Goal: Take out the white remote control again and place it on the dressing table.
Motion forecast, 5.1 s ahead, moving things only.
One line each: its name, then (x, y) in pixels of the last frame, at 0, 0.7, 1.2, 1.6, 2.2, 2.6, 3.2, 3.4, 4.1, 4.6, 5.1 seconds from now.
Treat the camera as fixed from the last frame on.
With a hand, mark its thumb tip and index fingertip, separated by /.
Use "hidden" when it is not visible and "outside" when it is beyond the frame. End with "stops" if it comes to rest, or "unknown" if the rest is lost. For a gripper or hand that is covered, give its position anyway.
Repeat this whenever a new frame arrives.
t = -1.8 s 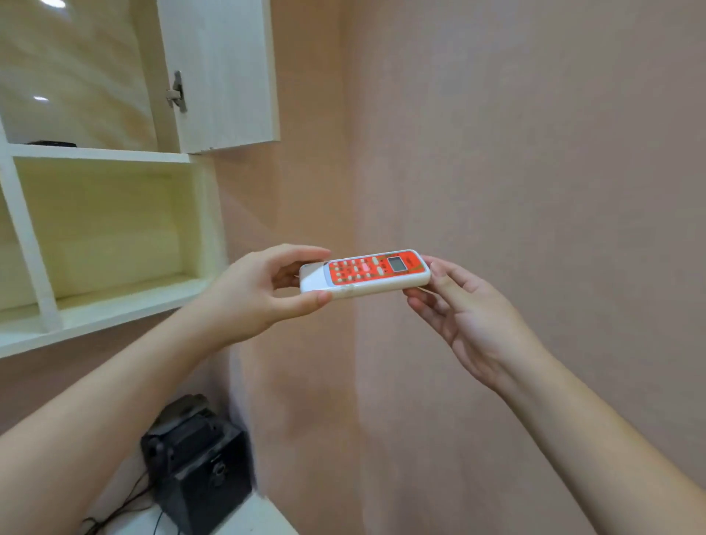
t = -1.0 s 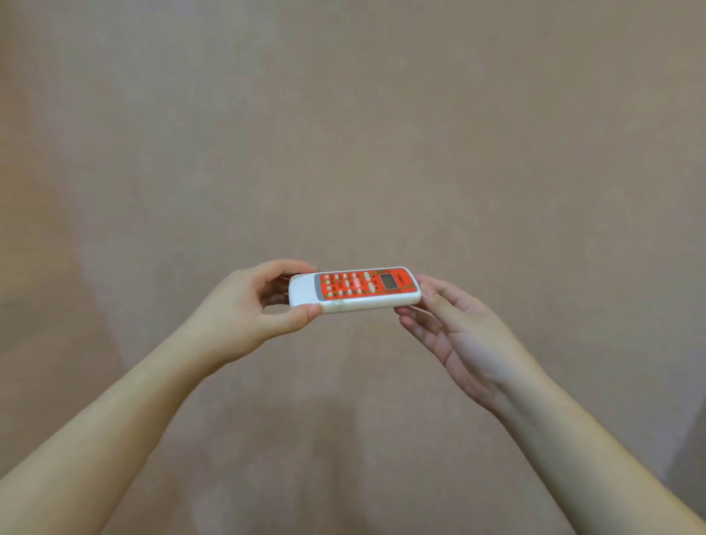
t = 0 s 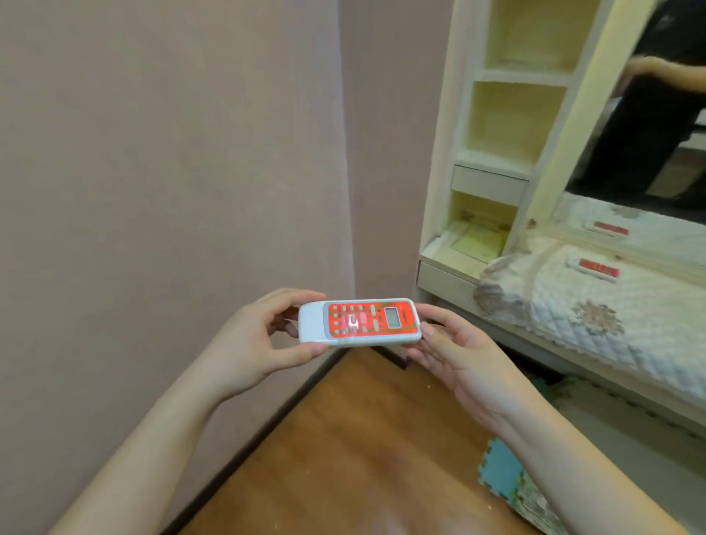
white remote control with orange face: (360, 322) (547, 305) (560, 270) (575, 266) (609, 269) (596, 279) (585, 286) (582, 287) (586, 289) stops
left hand: (325, 350)/(327, 303) (516, 313)/(525, 281) (530, 271)/(546, 251) (545, 268)/(560, 249) (581, 274)/(591, 258) (576, 281)/(581, 269) (567, 286)/(570, 275) (566, 286)/(569, 276) (567, 289)/(568, 277) (567, 290)/(568, 275) (587, 266)/(584, 264)
right hand: (415, 325)/(405, 307) (598, 323)/(589, 310) (597, 284)/(602, 278) (610, 278)/(614, 274) (643, 278)/(643, 271) (626, 288)/(623, 287) (618, 299)/(607, 294) (619, 301)/(608, 296) (620, 301)/(616, 300) (627, 295)/(624, 294) (642, 276)/(635, 278)

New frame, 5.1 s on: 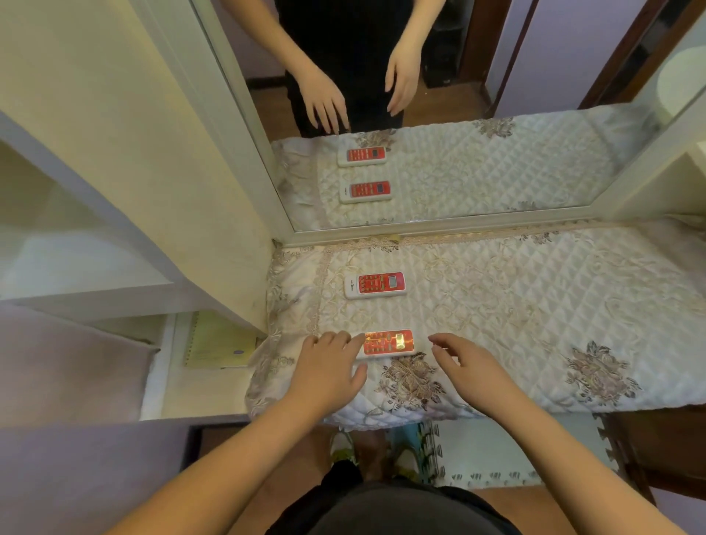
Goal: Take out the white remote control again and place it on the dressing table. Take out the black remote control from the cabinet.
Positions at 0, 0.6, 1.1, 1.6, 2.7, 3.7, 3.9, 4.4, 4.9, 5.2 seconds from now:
left hand: (364, 363)/(362, 334) (370, 370)/(346, 326) (296, 435)/(256, 393) outside unknown
right hand: (434, 347)/(427, 336) (419, 371)/(415, 332) (335, 409)/(327, 368) outside unknown

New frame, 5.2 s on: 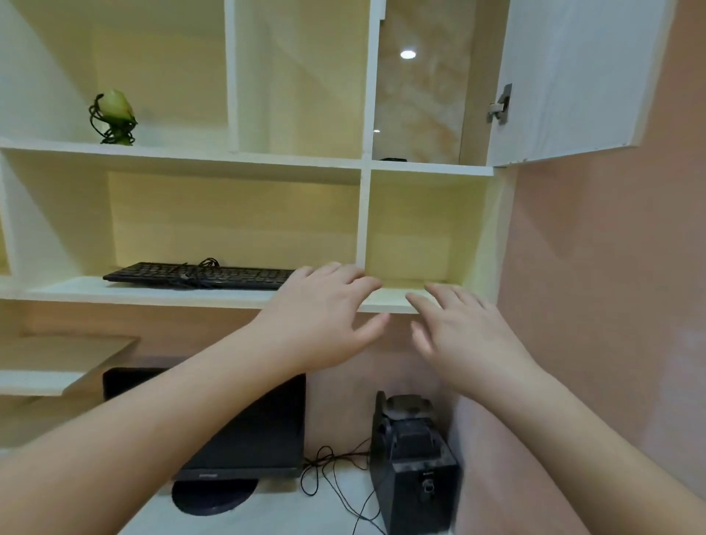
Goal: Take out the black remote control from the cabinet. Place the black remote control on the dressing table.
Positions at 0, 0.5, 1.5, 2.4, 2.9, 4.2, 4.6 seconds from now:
black remote control: (394, 160) (394, 160) hidden (413, 156) (420, 138) (373, 139) (384, 178)
left hand: (393, 308)/(387, 272) (388, 208)/(392, 183) (412, 154)/(398, 161) (413, 153)/(399, 143) (416, 135)/(421, 112) (348, 149)/(352, 131) (356, 190)/(365, 171)
right hand: (411, 317)/(406, 285) (403, 210)/(399, 186) (437, 138)/(420, 127) (453, 147)/(431, 134) (455, 146)/(442, 147) (435, 136)/(428, 130) (455, 175)/(449, 166)

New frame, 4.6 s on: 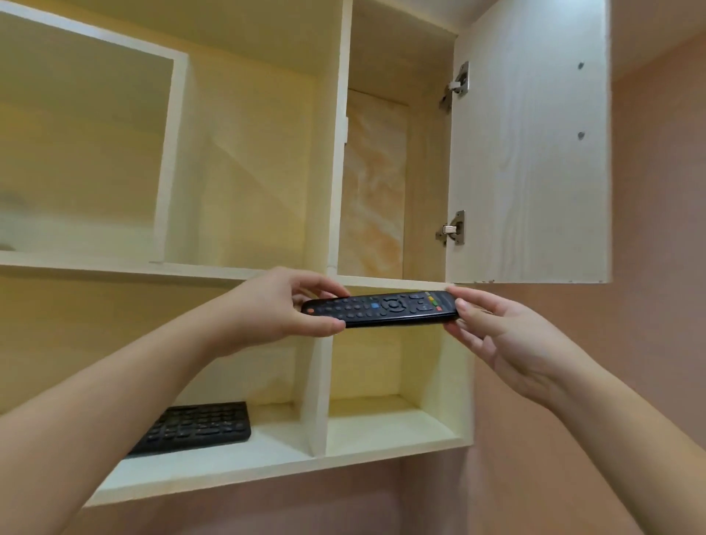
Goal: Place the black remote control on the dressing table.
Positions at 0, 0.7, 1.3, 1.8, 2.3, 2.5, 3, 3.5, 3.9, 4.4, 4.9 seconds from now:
black remote control: (381, 309) (566, 412) outside hidden hidden hidden hidden hidden hidden hidden hidden
left hand: (349, 326)/(355, 300) (514, 423)/(524, 394) unknown
right hand: (455, 305)/(442, 293) outside/(688, 415) unknown

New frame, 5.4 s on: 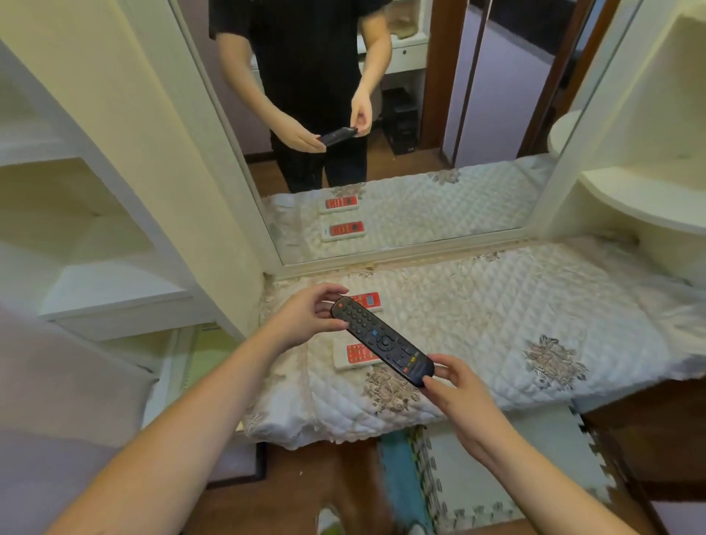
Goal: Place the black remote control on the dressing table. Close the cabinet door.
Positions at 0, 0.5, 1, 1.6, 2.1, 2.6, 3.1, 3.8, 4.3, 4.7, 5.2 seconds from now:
black remote control: (382, 340) (372, 322) (399, 316) (408, 313) (410, 316) (410, 316) (410, 316) (410, 316) (410, 316) (410, 316) hidden
left hand: (342, 330)/(346, 296) (348, 304)/(357, 280) (383, 280)/(387, 274) (392, 257)/(403, 280) (399, 256)/(403, 279) (403, 260)/(401, 274) (392, 262)/(394, 271) (353, 294)/(352, 289) (311, 338)/(297, 335) (225, 427)/(213, 409) outside
right hand: (423, 381)/(423, 361) (395, 365)/(397, 351) (416, 355)/(416, 343) (425, 344)/(418, 340) (433, 344)/(433, 339) (438, 350)/(437, 345) (443, 348)/(438, 347) (427, 322)/(419, 322) (373, 334)/(373, 322) (299, 398)/(291, 375) outside

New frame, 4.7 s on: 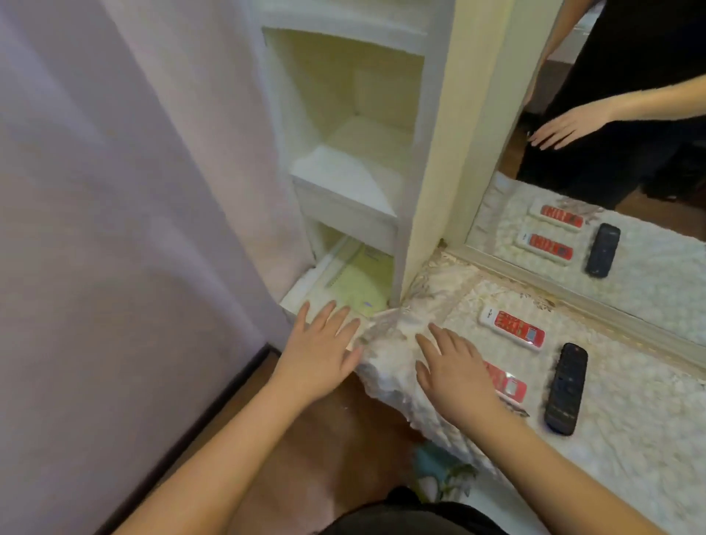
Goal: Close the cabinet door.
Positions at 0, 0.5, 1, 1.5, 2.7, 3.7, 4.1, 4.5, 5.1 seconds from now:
left hand: (358, 349)/(353, 326) (147, 459)/(149, 428) outside outside unknown
right hand: (421, 373)/(424, 348) (214, 429)/(223, 396) outside outside unknown

